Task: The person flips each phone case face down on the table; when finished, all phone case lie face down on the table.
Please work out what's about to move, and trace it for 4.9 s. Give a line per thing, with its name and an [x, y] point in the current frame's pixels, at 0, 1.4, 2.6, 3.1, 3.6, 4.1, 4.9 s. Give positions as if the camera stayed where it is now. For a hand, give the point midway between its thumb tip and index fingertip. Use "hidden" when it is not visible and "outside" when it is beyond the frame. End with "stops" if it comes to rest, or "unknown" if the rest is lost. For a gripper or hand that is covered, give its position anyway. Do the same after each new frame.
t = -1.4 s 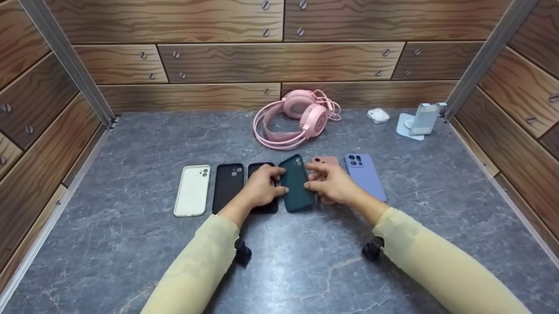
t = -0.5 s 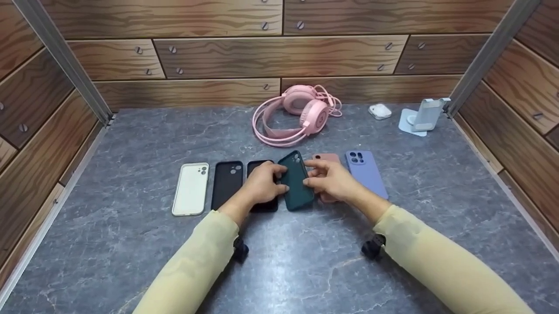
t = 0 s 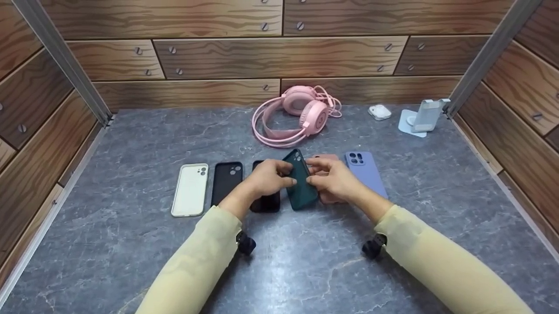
left hand: [302, 177] [302, 166] [294, 167] [293, 166] [292, 165] [295, 169] [296, 172]
right hand: [313, 175] [305, 172] [302, 176] [303, 175] [308, 173] [313, 170] [317, 170]

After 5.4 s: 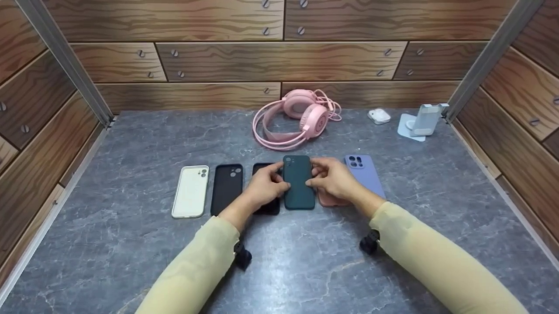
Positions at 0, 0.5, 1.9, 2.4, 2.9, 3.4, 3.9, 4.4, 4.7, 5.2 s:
left hand: [295, 176] [294, 178] [281, 170] [265, 175] [265, 180] [264, 182] [265, 184] stops
right hand: [316, 175] [316, 175] [306, 173] [287, 179] [286, 184] stops

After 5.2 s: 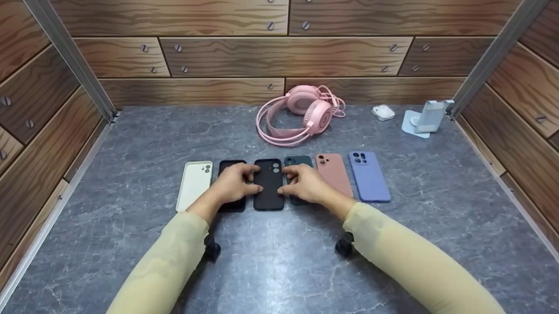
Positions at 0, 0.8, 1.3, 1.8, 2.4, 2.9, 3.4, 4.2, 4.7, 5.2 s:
left hand: [270, 182] [270, 183] [270, 181] [270, 181] [272, 178] [275, 175] [276, 169] stops
right hand: [289, 183] [287, 184] [285, 178] [285, 176] [284, 175] [285, 174] stops

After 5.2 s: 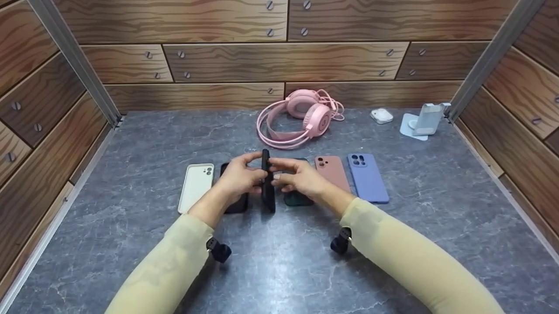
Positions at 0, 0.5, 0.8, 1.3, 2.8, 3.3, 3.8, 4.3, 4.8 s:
left hand: [275, 167] [270, 162] [269, 161] [264, 164] [264, 174] stops

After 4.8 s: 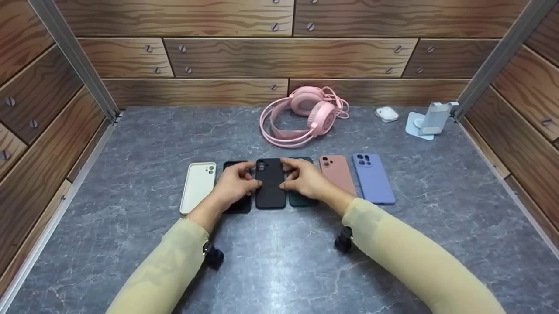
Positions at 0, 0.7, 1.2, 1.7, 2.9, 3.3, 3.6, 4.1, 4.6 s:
left hand: [267, 177] [244, 166] [234, 173] [236, 177] [237, 182] [237, 182] [237, 182] [240, 181] [243, 179]
right hand: [290, 176] [279, 169] [261, 172] [260, 178] [257, 182] [257, 179] [258, 177] stops

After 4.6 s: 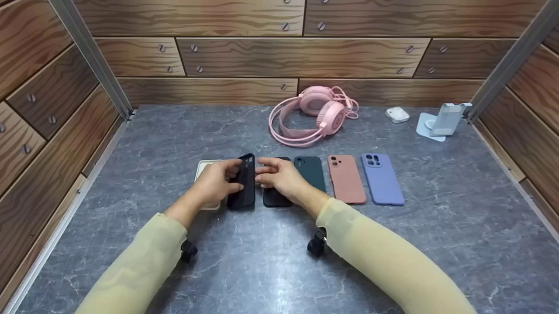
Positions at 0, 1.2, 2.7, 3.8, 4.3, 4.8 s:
left hand: [252, 177] [255, 172] [247, 162] [242, 167] [242, 168] [243, 172]

